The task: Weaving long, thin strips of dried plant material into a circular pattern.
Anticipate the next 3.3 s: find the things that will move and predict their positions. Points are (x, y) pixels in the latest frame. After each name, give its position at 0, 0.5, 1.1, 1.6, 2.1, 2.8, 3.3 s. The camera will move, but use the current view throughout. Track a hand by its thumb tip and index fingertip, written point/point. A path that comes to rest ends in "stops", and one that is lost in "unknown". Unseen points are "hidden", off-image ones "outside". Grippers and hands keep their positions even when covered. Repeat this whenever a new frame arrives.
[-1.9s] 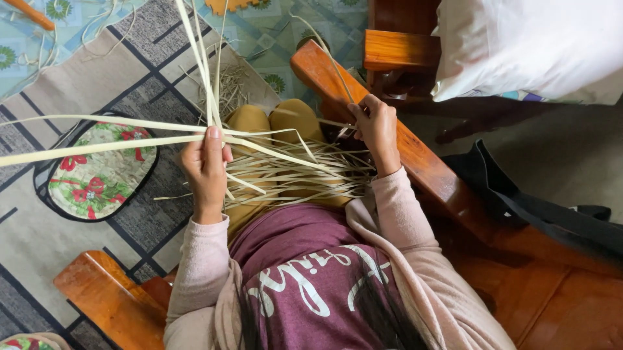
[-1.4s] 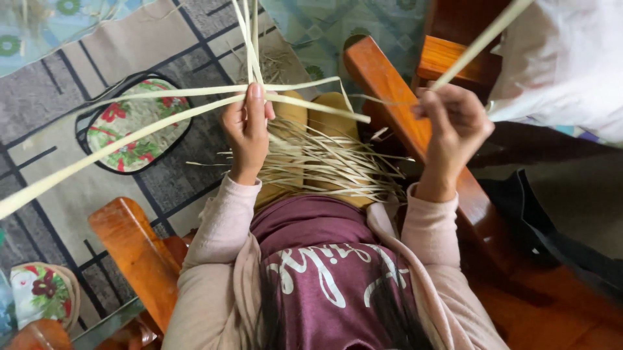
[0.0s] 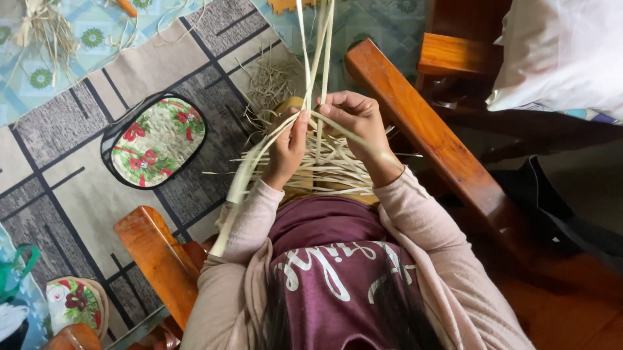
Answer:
woven piece of crossed strips: (307, 112) (311, 107) (304, 111) (302, 115) (276, 101) (190, 72) (238, 102)
single dried strip: (323, 92) (338, 90) (331, 89) (322, 92) hidden hidden hidden
left hand: (303, 113)/(309, 127) (308, 106)/(319, 121) (303, 113)/(318, 122) (300, 115)/(310, 133) (279, 107)/(290, 119) (185, 69)/(199, 82) (241, 93)/(246, 127)
right hand: (317, 108)/(319, 103) (315, 118)/(321, 111) (303, 125)/(310, 118) (310, 114)/(313, 113) (290, 96)/(287, 104) (278, 141)/(277, 122) (347, 52)/(336, 66)

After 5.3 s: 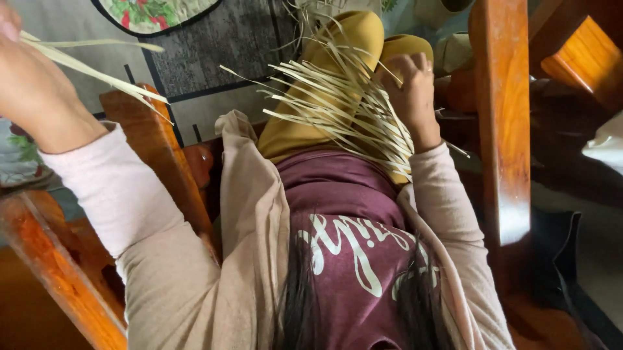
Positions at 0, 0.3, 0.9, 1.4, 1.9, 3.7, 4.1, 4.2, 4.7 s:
woven piece of crossed strips: (29, 44) (65, 44) (82, 28) (89, 8) outside hidden outside outside outside
bundle of dried strips: (350, 112) (347, 110) (348, 117) (415, 64) (356, 92) (383, 111) stops
single dried strip: hidden hidden hidden hidden hidden hidden (482, 31) (549, 33) (568, 49)
left hand: (9, 22)/(7, 48) outside/(28, 28) outside/(49, 21) outside outside unknown
right hand: (378, 75)/(385, 64) (360, 90)/(356, 87) (346, 134)/(350, 97) (406, 102)/(418, 105) (365, 126)/(384, 78) (396, 96)/(394, 96) (479, 63)/(482, 72) (536, 50)/(527, 74) outside

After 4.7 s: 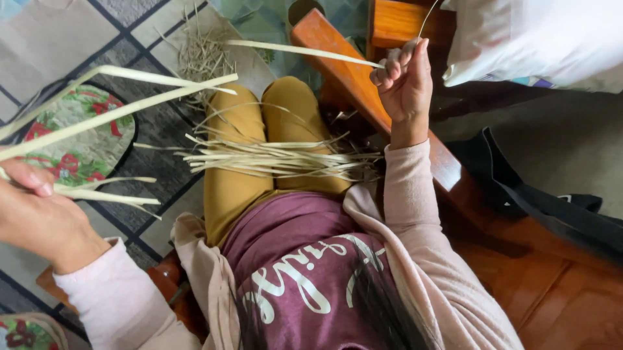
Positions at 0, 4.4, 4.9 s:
right hand: (424, 44)/(405, 61) (307, 95)/(301, 99) (316, 102)/(316, 101)

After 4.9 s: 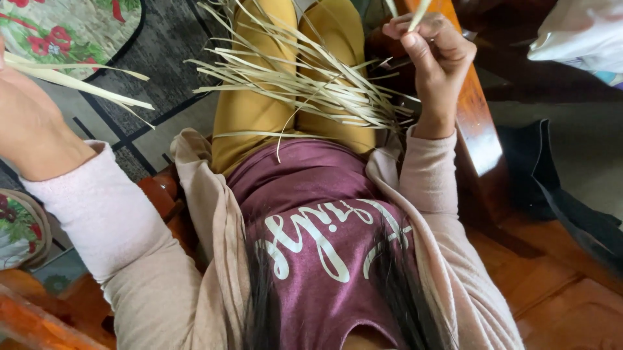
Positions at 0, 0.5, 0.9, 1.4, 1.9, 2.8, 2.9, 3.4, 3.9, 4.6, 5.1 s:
woven piece of crossed strips: hidden (2, 60) (4, 60) (12, 57) outside outside outside outside outside outside outside
single dried strip: hidden hidden hidden (311, 64) outside (497, 18) (504, 14) outside outside outside outside
right hand: (403, 33)/(401, 32) (304, 138)/(306, 132) (309, 85)/(308, 80) (318, 65)/(320, 71) (529, 14)/(520, 24) (496, 25)/(496, 16) (501, 22)/(502, 19) outside outside outside outside

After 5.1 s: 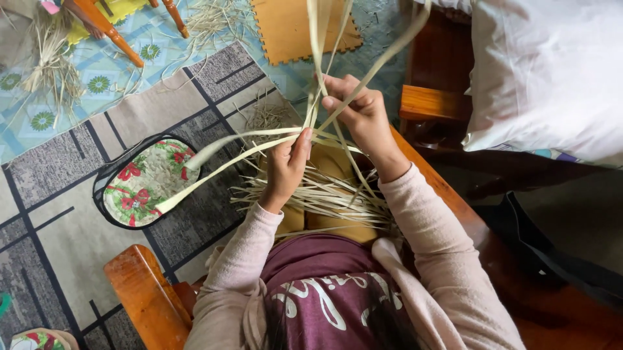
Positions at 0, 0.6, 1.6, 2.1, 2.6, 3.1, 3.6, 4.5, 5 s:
woven piece of crossed strips: (308, 131) (321, 145) (310, 135) (308, 130) (308, 136) (309, 137) (309, 138) (307, 135) (307, 142)
single dried strip: (326, 97) (335, 120) (331, 111) (322, 117) hidden hidden hidden hidden hidden
left hand: (309, 131)/(311, 153) (315, 150)/(319, 151) (311, 135)/(320, 149) (305, 131)/(318, 139) (304, 136)/(309, 145) (309, 136)/(315, 155) (306, 130)/(305, 151) (309, 139)/(312, 162) (307, 144)/(309, 164)
right hand: (322, 99)/(321, 84) (329, 112)/(316, 108) (328, 113)/(327, 102) (316, 122)/(317, 117) (307, 144)/(299, 130) (327, 120)/(329, 119) (312, 132)/(297, 130) (317, 138)/(316, 135) (317, 146)/(314, 143)

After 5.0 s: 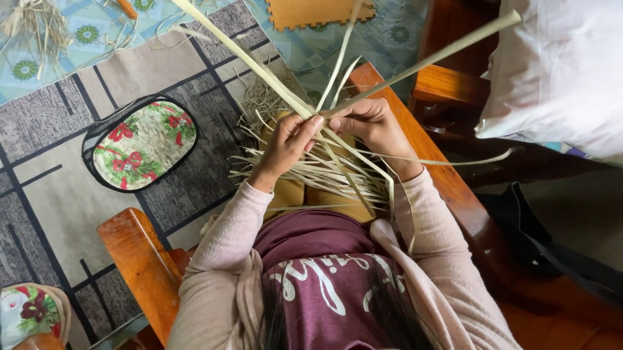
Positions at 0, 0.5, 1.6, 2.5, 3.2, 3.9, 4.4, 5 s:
woven piece of crossed strips: (319, 117) (318, 119) (292, 111) (320, 142) (292, 121) (301, 126) stops
left hand: (319, 118)/(320, 140) (318, 118)/(320, 142) (292, 114)/(304, 117) (319, 146)/(325, 150) (293, 123)/(296, 137) (297, 126)/(302, 145) (304, 129)/(308, 146) (305, 129)/(308, 148)
right hand: (330, 122)/(327, 118) (333, 132)/(332, 121) (429, 182)/(412, 149) (415, 56)/(398, 56) (359, 102)/(354, 105) (312, 136)/(309, 131) (317, 132)/(321, 112) (311, 138)/(309, 121)

